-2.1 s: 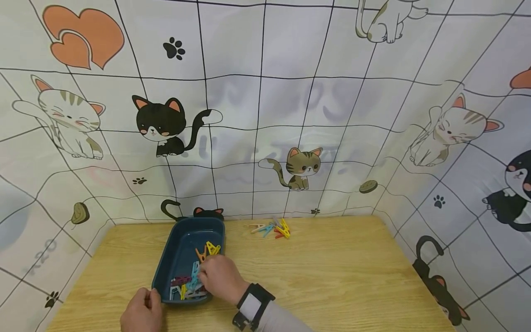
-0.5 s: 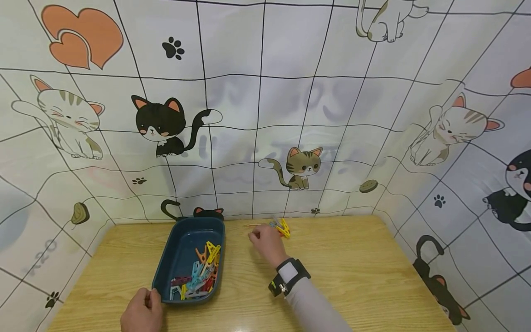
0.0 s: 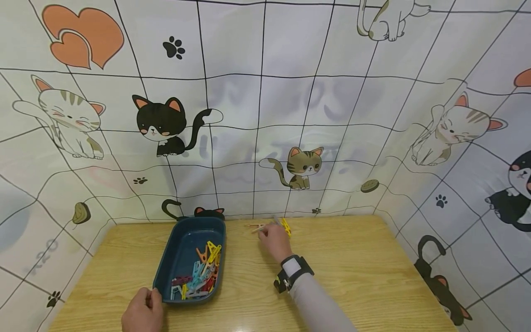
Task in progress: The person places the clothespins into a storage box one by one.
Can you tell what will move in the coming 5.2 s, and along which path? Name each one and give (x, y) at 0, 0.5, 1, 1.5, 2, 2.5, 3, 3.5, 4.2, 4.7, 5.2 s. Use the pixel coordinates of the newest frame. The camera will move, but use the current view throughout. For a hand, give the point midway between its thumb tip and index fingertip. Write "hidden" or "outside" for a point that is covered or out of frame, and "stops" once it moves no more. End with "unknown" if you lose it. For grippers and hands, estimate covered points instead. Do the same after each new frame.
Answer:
light blue clothespin: (267, 230) (267, 230) (267, 230) (267, 230) (267, 229) (263, 228) (238, 236) (212, 250) (199, 263) (198, 268) (198, 268)
right hand: (263, 235) (268, 236) (270, 237) (271, 235) (275, 238) (271, 239) (249, 248) (228, 260) (213, 267) (209, 269) (222, 259)

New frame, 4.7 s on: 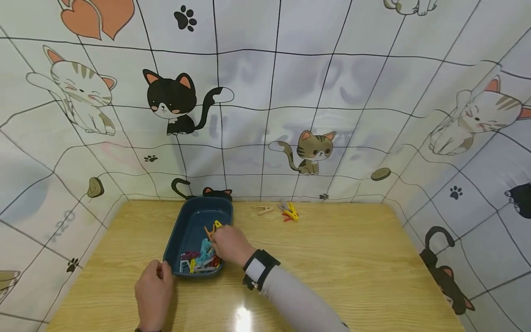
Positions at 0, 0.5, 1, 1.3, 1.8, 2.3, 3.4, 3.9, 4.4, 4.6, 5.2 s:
yellow clothespin: (291, 215) (291, 215) (291, 215) hidden hidden hidden (271, 217) (244, 226) (222, 239) (217, 241) (211, 244)
right hand: (216, 247) (229, 238) (258, 219) (273, 215) (287, 212) (290, 214) (274, 213) (247, 221) (224, 233) (219, 235) (224, 232)

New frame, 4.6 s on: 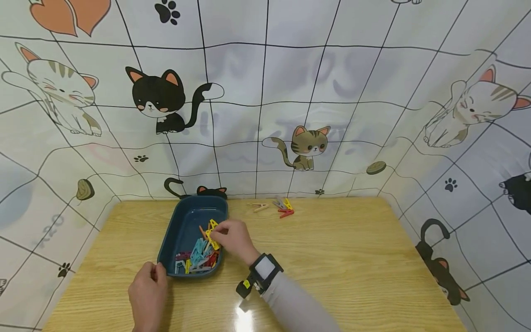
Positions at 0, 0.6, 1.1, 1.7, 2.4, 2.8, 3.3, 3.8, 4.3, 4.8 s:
beige clothespin: (261, 207) (261, 207) (261, 207) (261, 207) (261, 207) (261, 207) (257, 204) (254, 207) (254, 213) (244, 217)
right hand: (214, 235) (219, 232) (239, 222) (255, 213) (263, 213) (261, 212) (263, 213) (263, 214) (264, 219) (253, 224)

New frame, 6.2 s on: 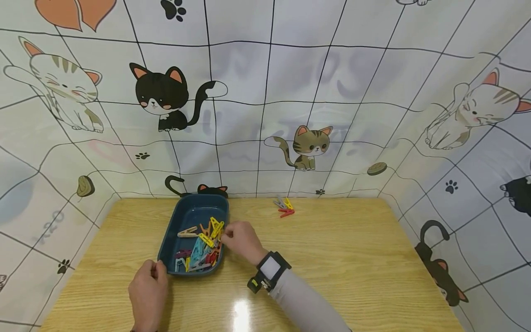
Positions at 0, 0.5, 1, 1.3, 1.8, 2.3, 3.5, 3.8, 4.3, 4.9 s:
red clothespin: (287, 212) (287, 212) (287, 212) (287, 212) (287, 212) (283, 211) (285, 213) (279, 212) (258, 213) (230, 224)
right hand: (229, 240) (240, 233) (261, 223) (271, 220) (282, 218) (287, 218) (288, 221) (284, 222) (263, 224) (240, 237)

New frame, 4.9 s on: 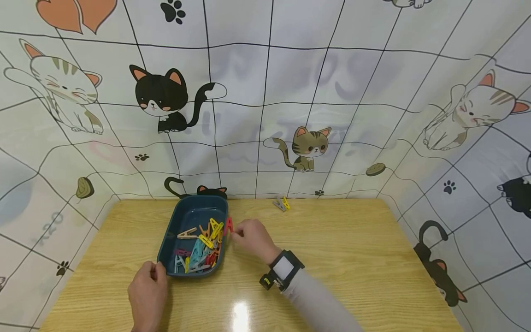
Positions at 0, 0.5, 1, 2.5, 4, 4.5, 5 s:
red clothespin: (229, 225) (214, 232) (211, 241) stops
right hand: (239, 238) (223, 244) (218, 245) (257, 216) (284, 201) stops

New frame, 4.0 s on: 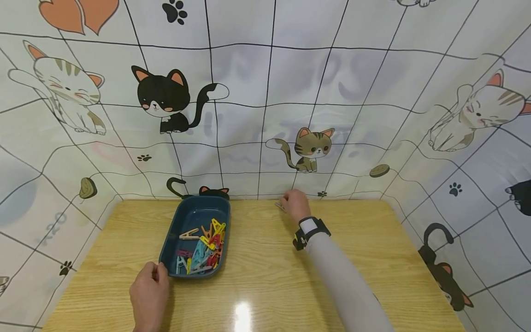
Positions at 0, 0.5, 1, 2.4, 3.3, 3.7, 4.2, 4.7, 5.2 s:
gray clothespin: (280, 206) (280, 206) (279, 204) (272, 209) (242, 225) (224, 236) (215, 246) (212, 255) (212, 255)
right hand: (286, 202) (286, 201) (285, 201) (278, 206) (247, 218) (230, 228) (219, 237) (217, 241) (228, 235)

